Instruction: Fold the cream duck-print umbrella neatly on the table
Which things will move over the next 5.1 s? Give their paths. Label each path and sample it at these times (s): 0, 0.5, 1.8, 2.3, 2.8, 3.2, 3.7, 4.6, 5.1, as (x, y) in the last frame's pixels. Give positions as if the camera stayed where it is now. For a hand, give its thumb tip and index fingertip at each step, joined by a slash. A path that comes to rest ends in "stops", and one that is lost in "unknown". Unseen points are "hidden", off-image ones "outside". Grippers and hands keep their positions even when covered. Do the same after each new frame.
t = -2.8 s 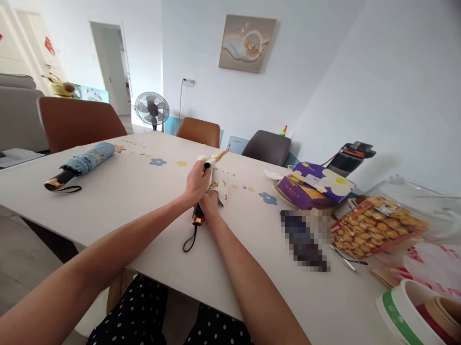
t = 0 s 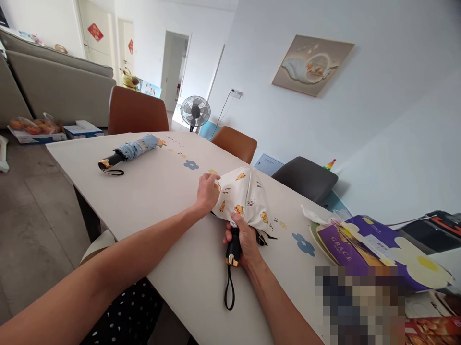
cream duck-print umbrella: (240, 206) (240, 207) (240, 209) (251, 211) (247, 206) (245, 205) (245, 206) (247, 210) (241, 212)
left hand: (220, 188)/(224, 183) (249, 192)/(250, 194) (241, 196)/(240, 199) (262, 222)/(268, 204) (278, 215)/(283, 219) (219, 181)/(230, 174) (200, 194)/(211, 188) (251, 210)/(248, 195) (248, 192)/(248, 193)
right hand: (234, 212)/(232, 219) (228, 217)/(226, 232) (221, 220)/(222, 223) (231, 216)/(232, 218) (230, 223)/(228, 231) (232, 215)/(231, 222) (240, 214)/(238, 220) (236, 218)/(235, 232) (229, 225)/(226, 237)

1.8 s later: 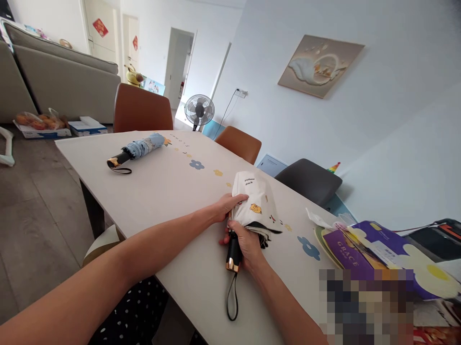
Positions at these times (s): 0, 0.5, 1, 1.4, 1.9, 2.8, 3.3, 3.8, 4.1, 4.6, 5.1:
cream duck-print umbrella: (247, 211) (259, 213) (254, 208) (253, 208) (253, 209) (255, 213) (250, 215) (246, 211) (249, 213) (258, 207) (264, 208)
left hand: (249, 198)/(247, 201) (270, 225)/(276, 207) (285, 218)/(290, 222) (227, 182)/(238, 175) (208, 195)/(218, 189) (258, 213)/(255, 198) (257, 195)/(256, 196) (252, 189)/(252, 196) (255, 192)/(257, 204) (248, 193)/(253, 213) (252, 208)/(252, 211)
right hand: (229, 222)/(229, 225) (239, 218)/(239, 220) (237, 225)/(235, 233) (240, 217)/(238, 225) (248, 217)/(246, 222) (243, 220)/(243, 234) (237, 227)/(234, 239) (234, 223)/(226, 225) (242, 222)/(232, 231) (258, 217)/(247, 226) (266, 216)/(254, 220)

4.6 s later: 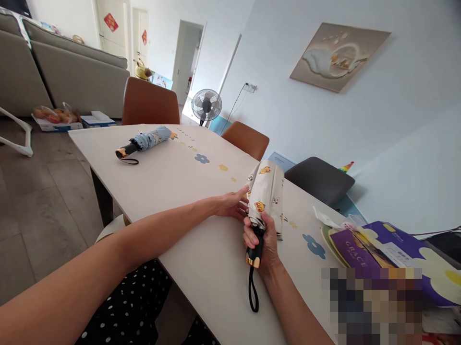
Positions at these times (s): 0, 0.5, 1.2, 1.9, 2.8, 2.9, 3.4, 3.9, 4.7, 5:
cream duck-print umbrella: (263, 201) (268, 203) (287, 205) (279, 199) (243, 211) (247, 213) (262, 219) (271, 215) (259, 209) (248, 210)
left hand: (253, 187)/(257, 208) (256, 202)/(256, 205) (243, 195)/(242, 195) (248, 201)/(252, 204) (231, 159)/(241, 170) (228, 163)/(239, 175) (234, 171)/(234, 182) (248, 173)/(249, 179) (258, 183)/(263, 188) (244, 176)/(244, 175)
right hand: (262, 211)/(250, 219) (271, 210)/(257, 213) (282, 208)/(279, 219) (271, 208)/(270, 217) (244, 230)/(251, 253) (250, 231)/(256, 256) (270, 240)/(276, 267) (266, 229)/(268, 251) (245, 224)/(243, 223) (233, 219)/(233, 226)

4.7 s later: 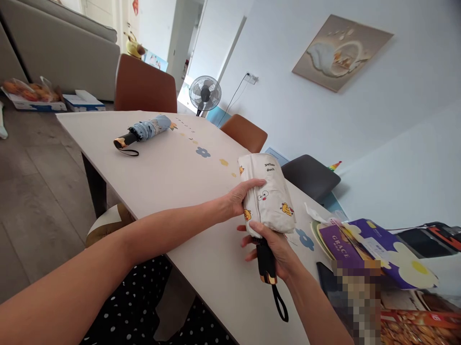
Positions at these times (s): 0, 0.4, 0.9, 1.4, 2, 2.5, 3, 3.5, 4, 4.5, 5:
cream duck-print umbrella: (264, 207) (252, 207) (254, 212) (255, 211) (261, 210) (254, 209) (252, 210) (250, 208) (255, 209) (250, 205) (240, 210)
left hand: (266, 182)/(269, 187) (249, 174)/(248, 172) (277, 235)/(281, 232) (274, 231)/(281, 232) (242, 177)/(250, 164) (217, 193)/(220, 190) (258, 205)/(260, 194) (238, 177)/(236, 172) (266, 194)/(260, 192) (260, 187)/(262, 196) (246, 176)/(243, 180)
right hand: (251, 221)/(248, 220) (239, 216)/(238, 223) (250, 212)/(248, 221) (241, 218)/(249, 226) (247, 214)/(245, 214) (250, 213)/(249, 221) (246, 214)/(244, 222) (242, 217)/(238, 229) (239, 219)/(236, 231) (240, 216)/(233, 216) (225, 223)/(224, 233)

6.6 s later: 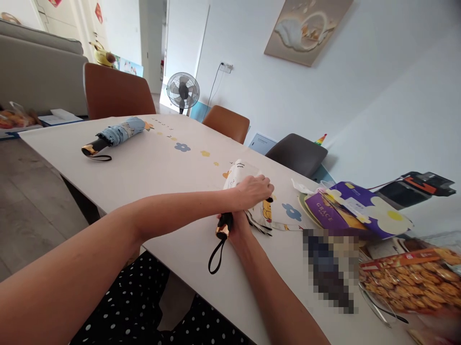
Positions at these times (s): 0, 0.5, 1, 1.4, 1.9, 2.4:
left hand: (255, 191)/(264, 192) (210, 173)/(209, 170) (201, 176)/(207, 170) (215, 177)/(223, 170) (229, 168)/(227, 161) (229, 170)/(229, 165)

